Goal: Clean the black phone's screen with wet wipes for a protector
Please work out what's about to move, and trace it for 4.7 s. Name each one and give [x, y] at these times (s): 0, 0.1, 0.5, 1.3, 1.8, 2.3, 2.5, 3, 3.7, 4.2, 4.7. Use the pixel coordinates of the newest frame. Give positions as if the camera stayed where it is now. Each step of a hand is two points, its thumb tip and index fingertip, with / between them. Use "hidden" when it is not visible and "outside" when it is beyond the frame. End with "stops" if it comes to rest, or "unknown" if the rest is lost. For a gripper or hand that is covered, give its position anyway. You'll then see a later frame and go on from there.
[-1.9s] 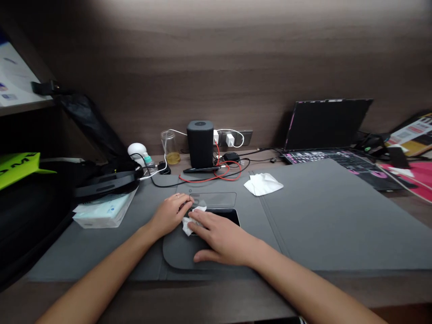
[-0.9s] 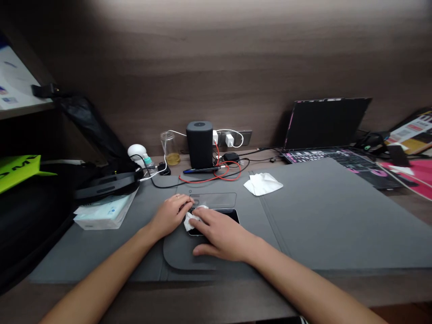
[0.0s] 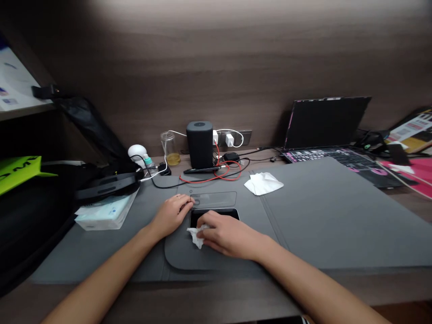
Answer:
crumpled white wet wipe: [196, 236] [204, 234] [211, 232] [221, 233] [235, 227] [234, 229] [232, 228] [228, 219] [215, 221] [215, 220] [206, 226]
right hand: [207, 240]/[201, 237] [209, 237]/[206, 238] [216, 234]/[213, 238] [226, 231]/[226, 237] [234, 224]/[236, 231] [234, 224]/[238, 231] [232, 224]/[236, 231] [230, 218]/[226, 224] [219, 220]/[216, 214] [217, 219]/[212, 217] [213, 225]/[210, 225]

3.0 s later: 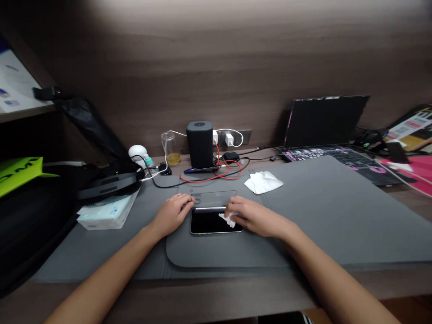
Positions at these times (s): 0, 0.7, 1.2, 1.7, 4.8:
crumpled white wet wipe: [228, 219] [215, 221] [214, 219] [206, 225] [210, 218]
right hand: [230, 217]/[226, 223] [220, 219]/[217, 214] [218, 218]/[213, 216] [213, 224]/[211, 225] unknown

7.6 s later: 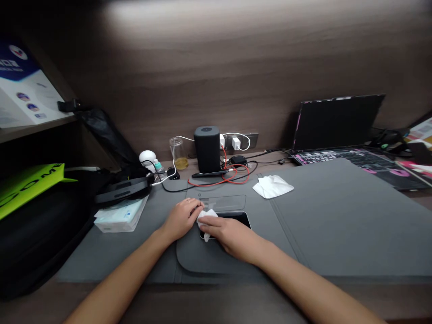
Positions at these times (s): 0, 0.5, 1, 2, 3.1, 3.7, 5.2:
crumpled white wet wipe: [207, 221] [214, 221] [223, 219] [239, 218] [242, 223] [243, 225] [225, 216]
right hand: [220, 239]/[197, 234] [224, 231]/[203, 230] [230, 222]/[222, 226] [245, 224]/[242, 226] [247, 224]/[246, 227] [246, 223]/[246, 228] [225, 217]/[225, 224]

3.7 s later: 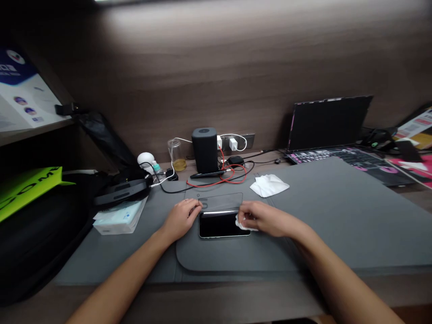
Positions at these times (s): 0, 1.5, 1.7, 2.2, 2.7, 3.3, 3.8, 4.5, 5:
crumpled white wet wipe: [241, 222] [223, 214] [216, 217] [206, 219] [201, 220] [200, 235] [204, 240] [242, 232] [240, 215]
right hand: [244, 221]/[244, 225] [223, 216]/[223, 222] [215, 224]/[211, 224] [209, 248]/[199, 226] [201, 256]/[192, 226] [204, 257]/[194, 246] [215, 246]/[207, 254] [246, 238]/[245, 245] [243, 214]/[242, 221]

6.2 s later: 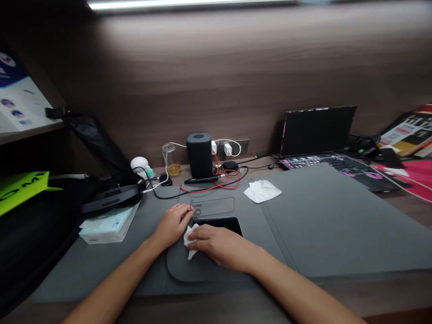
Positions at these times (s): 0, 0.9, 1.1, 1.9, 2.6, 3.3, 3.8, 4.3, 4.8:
crumpled white wet wipe: [190, 239] [229, 221] [223, 220] [192, 234] [230, 238] [236, 215] hidden hidden hidden
clear glass screen protector: [213, 206] [213, 207] [211, 207] [213, 205] [212, 206] [213, 210] [214, 217] [216, 226] [215, 229]
left hand: [192, 211]/[195, 215] [192, 212]/[194, 216] [191, 211]/[194, 215] [191, 211]/[193, 215] [191, 212]/[194, 215] [191, 209]/[194, 213] [194, 220]/[200, 223] [193, 225]/[200, 225] [200, 245]/[207, 223]
right hand: [201, 251]/[185, 252] [231, 220]/[229, 226] [228, 220]/[223, 224] [199, 249]/[188, 247] [235, 242]/[231, 248] [236, 212]/[233, 218] [227, 210]/[225, 204] [226, 236]/[221, 219] [229, 249]/[222, 220]

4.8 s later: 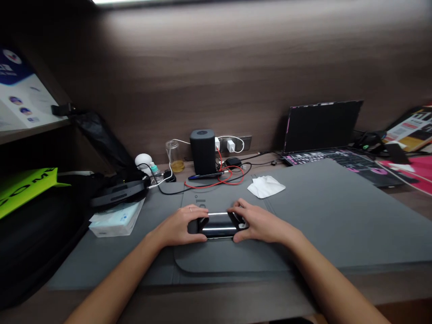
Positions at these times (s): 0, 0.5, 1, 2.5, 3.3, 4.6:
right hand: [235, 242]/[228, 215] [234, 243]/[231, 217] [236, 234]/[229, 217] [245, 239]/[228, 216] [245, 238]/[228, 216] [235, 215]/[231, 204]

